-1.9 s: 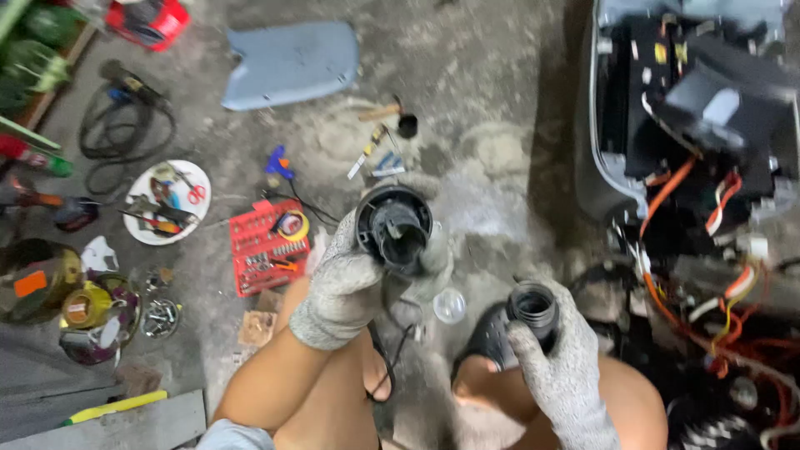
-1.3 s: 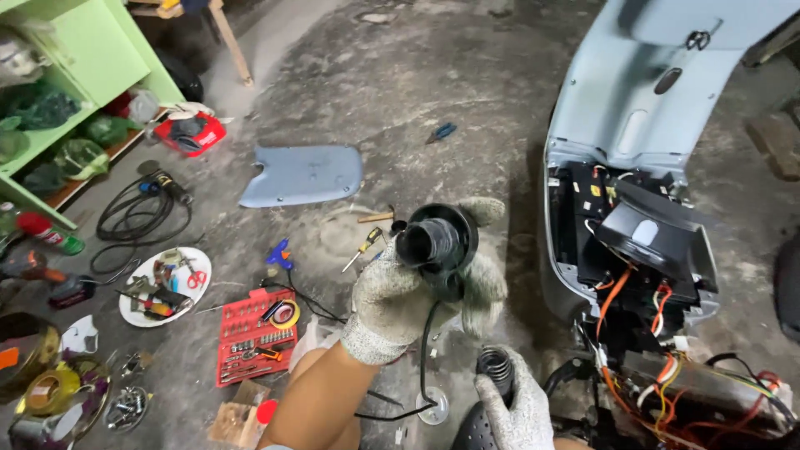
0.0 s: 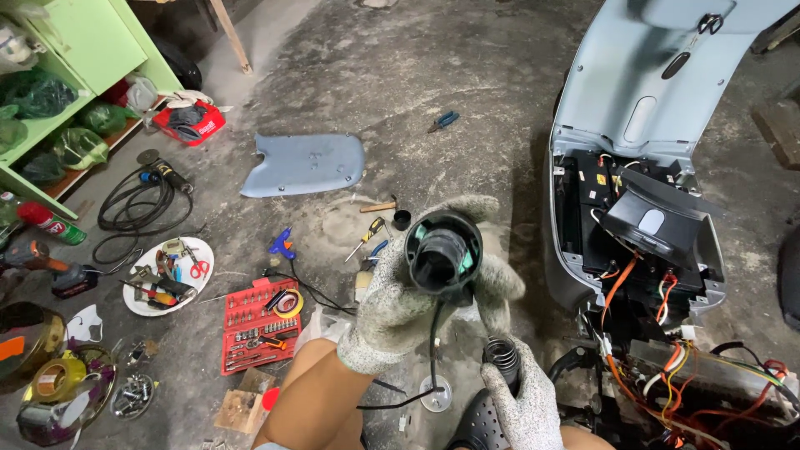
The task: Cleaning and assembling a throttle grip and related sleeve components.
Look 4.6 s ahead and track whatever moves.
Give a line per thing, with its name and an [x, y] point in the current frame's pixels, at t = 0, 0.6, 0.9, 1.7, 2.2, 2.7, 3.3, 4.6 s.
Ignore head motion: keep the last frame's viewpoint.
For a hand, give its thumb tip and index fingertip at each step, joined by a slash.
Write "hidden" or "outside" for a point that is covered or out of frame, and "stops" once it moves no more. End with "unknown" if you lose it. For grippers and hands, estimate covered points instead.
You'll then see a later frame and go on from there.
black throttle housing with cable: [442, 254] [427, 219] [427, 221] [429, 244] [432, 257] [430, 298] [459, 303] [486, 340]
black throttle grip with spring: [502, 361] [502, 360] [503, 360] [501, 360] [501, 362] [502, 364] [502, 372] [529, 384]
left hand: [432, 293]/[482, 217] [421, 267]/[449, 201] [409, 265]/[441, 206] [391, 272]/[434, 240] [406, 285]/[433, 257] [431, 304]/[450, 270] [437, 322]/[459, 252] [458, 352]/[468, 327]
right hand: [485, 366]/[503, 337] [486, 366]/[505, 340] [486, 367]/[502, 340] [485, 367]/[500, 340] [483, 367]/[501, 343] [486, 375]/[501, 344] [483, 375]/[508, 345] [489, 388]/[519, 357]

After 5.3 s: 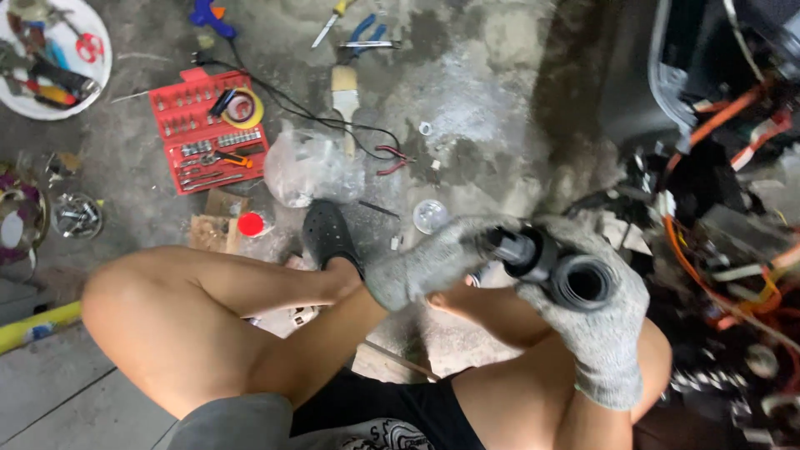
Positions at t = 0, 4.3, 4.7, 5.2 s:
black throttle housing with cable: [525, 251] hidden [661, 266] [733, 291]
black throttle grip with spring: [581, 283] hidden [714, 309] [778, 357]
clear toothbrush: hidden hidden [512, 104] [714, 349]
right hand: [517, 282]/[555, 234] [589, 293]/[620, 248] [639, 286]/[692, 249] [706, 309]/[786, 286]

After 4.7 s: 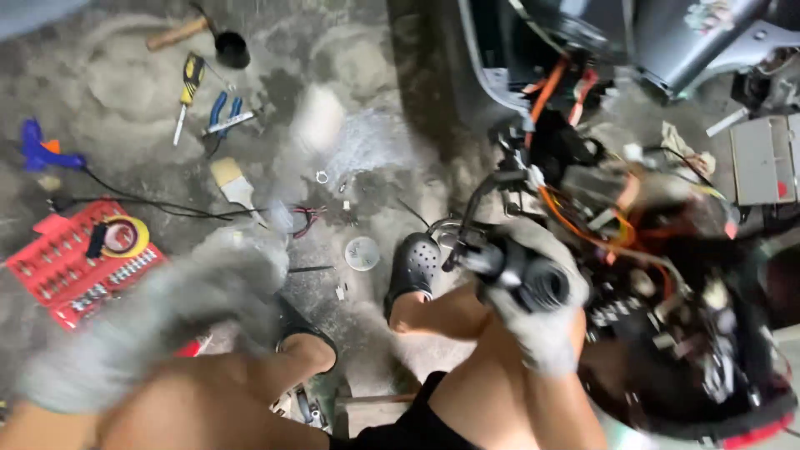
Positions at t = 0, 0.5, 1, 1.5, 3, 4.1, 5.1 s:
black throttle housing with cable: [496, 260] [544, 272] [512, 271] [526, 266] [542, 246] [497, 262] [504, 251]
black throttle grip with spring: [544, 285] [593, 314] [558, 316] [578, 295] [536, 318] [508, 328] [507, 322]
clear toothbrush: [300, 169] [477, 312] [447, 237] [458, 284] [454, 272] [447, 271] [434, 245]
left hand: [330, 233]/[351, 216] [467, 392]/[469, 375] [423, 336]/[419, 321] [413, 342]/[403, 312] [421, 344]/[428, 310] [390, 294]/[432, 264] [394, 253]/[411, 254]
right hand: [485, 285]/[514, 236] [533, 292]/[576, 256] [504, 308]/[544, 259] [515, 295]/[553, 243] [561, 285]/[535, 226] [501, 281]/[495, 257] [532, 257]/[503, 262]

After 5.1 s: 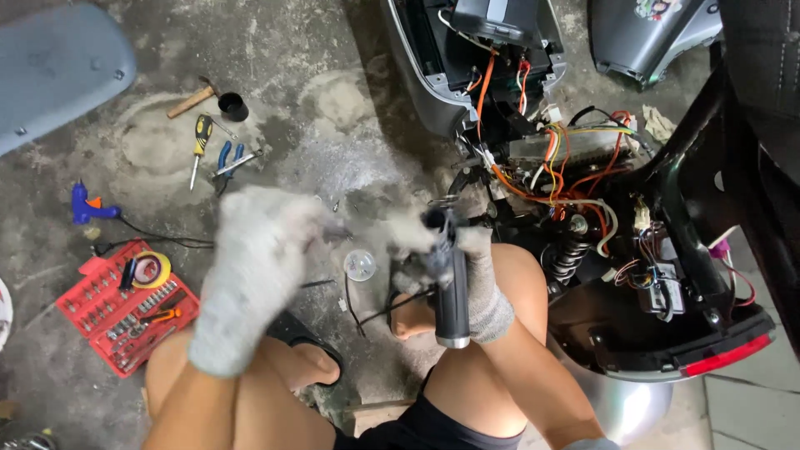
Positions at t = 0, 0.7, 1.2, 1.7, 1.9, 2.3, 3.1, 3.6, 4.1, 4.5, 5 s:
black throttle housing with cable: [438, 231] [497, 210] [453, 235] [390, 260] [411, 275] [408, 287] [388, 253] [384, 255] [366, 257] [391, 248] [424, 216]
black throttle grip with spring: [451, 294] [482, 278] [455, 282] [403, 300] [420, 316] [419, 330] [439, 268] [425, 269] [414, 264] [441, 248] [421, 280]
clear toothbrush: [372, 233] [263, 162] stops
wooden-handled paintbrush: [234, 210] [234, 210] [216, 193] [231, 205] [199, 210] [130, 246] [182, 379] [168, 411] hidden [169, 266] [310, 248]
left hand: [310, 223]/[325, 223] [274, 235]/[263, 232] [263, 232]/[256, 241] [258, 228]/[261, 237] [230, 235]/[231, 233] [160, 258]/[162, 254] [117, 342]/[145, 345] unknown
right hand: [462, 232]/[439, 242] [497, 210]/[487, 205] [478, 320]/[466, 292] [409, 268]/[394, 237] [434, 284]/[419, 267] [419, 310]/[410, 283] [391, 281]/[406, 231] [382, 282]/[393, 226] [373, 282]/[380, 226] [393, 272]/[398, 217] [446, 236]/[431, 208]

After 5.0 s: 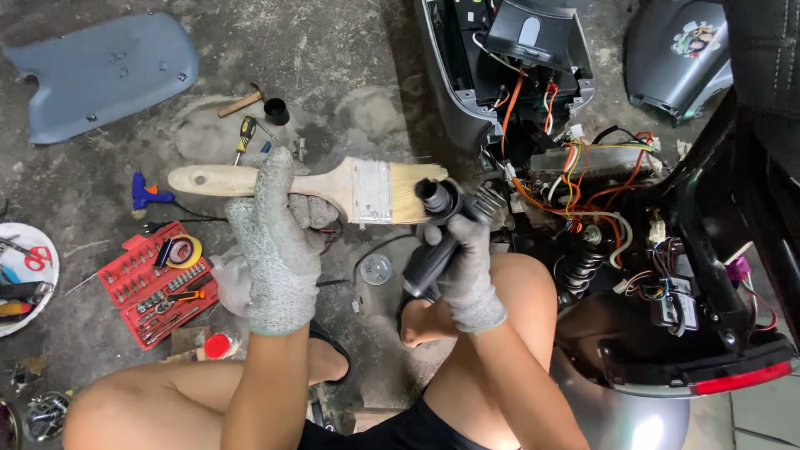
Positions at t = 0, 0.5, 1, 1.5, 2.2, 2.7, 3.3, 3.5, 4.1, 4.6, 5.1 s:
black throttle housing with cable: [440, 200] [431, 172] [409, 190] [378, 215] [339, 177] [339, 177] [350, 184] [367, 185] [379, 207] [365, 204] [382, 202]
black throttle grip with spring: [434, 260] [449, 208] [446, 213] [419, 227] [423, 211] [439, 197] [421, 200] [419, 202] [424, 199] [438, 204] [427, 210]
wooden-handled paintbrush: [335, 188] [316, 202] [260, 236] [273, 191] stops
left hand: [275, 160]/[294, 174] [261, 200]/[266, 217] [274, 245]/[289, 243] [363, 232]/[359, 202] [324, 178]/[353, 167] [335, 191]/[324, 167] [340, 188]/[357, 175] [347, 185]/[369, 175] [358, 215]/[381, 189] [353, 194]/[379, 193] [366, 215]/[385, 188]
right hand: [460, 218]/[448, 195] [418, 203]/[449, 163] [413, 213]/[433, 172] [381, 239]/[395, 194] [403, 228]/[417, 191] [423, 214]/[441, 172] [410, 222]/[424, 175] [408, 224]/[419, 179] [409, 226]/[425, 178] [404, 225]/[421, 186] [393, 223]/[411, 194]

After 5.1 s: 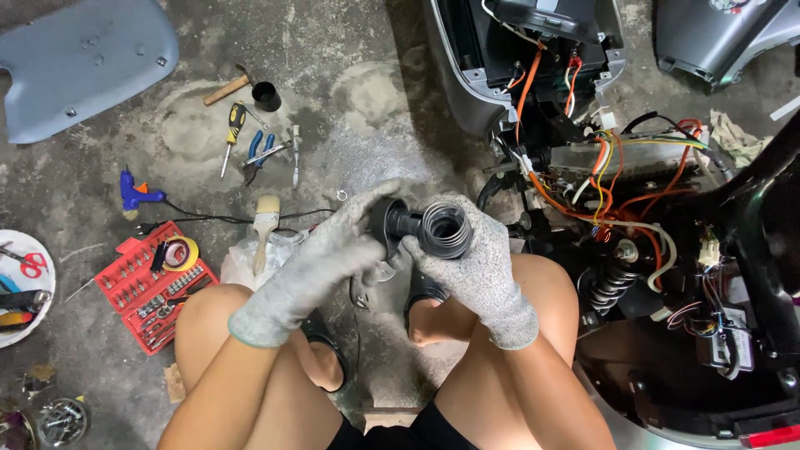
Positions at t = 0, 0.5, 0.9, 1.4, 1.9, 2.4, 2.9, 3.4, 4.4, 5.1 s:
black throttle housing with cable: [391, 224] [322, 202] [318, 224] [306, 225] [310, 220] [308, 220] [314, 220] [307, 216] [318, 217] [326, 218]
black throttle grip with spring: [445, 230] [419, 226] [407, 227] [413, 231] [424, 225] [409, 232] [411, 227] [411, 228] stops
left hand: [373, 243]/[395, 204] [315, 230]/[323, 180] [303, 244]/[322, 204] [280, 214]/[314, 219] [281, 212]/[315, 207] [276, 209]/[309, 202] [288, 212]/[318, 206] [267, 208]/[305, 198] [282, 212]/[304, 206] [291, 215]/[304, 214]
right hand: [405, 246]/[425, 210] [411, 259]/[421, 198] [411, 259]/[409, 197] [417, 261]/[418, 206] [409, 263]/[427, 201] [411, 264]/[420, 203] [418, 259]/[420, 202] [419, 258]/[419, 202] [421, 260]/[414, 206] [422, 262]/[412, 207]

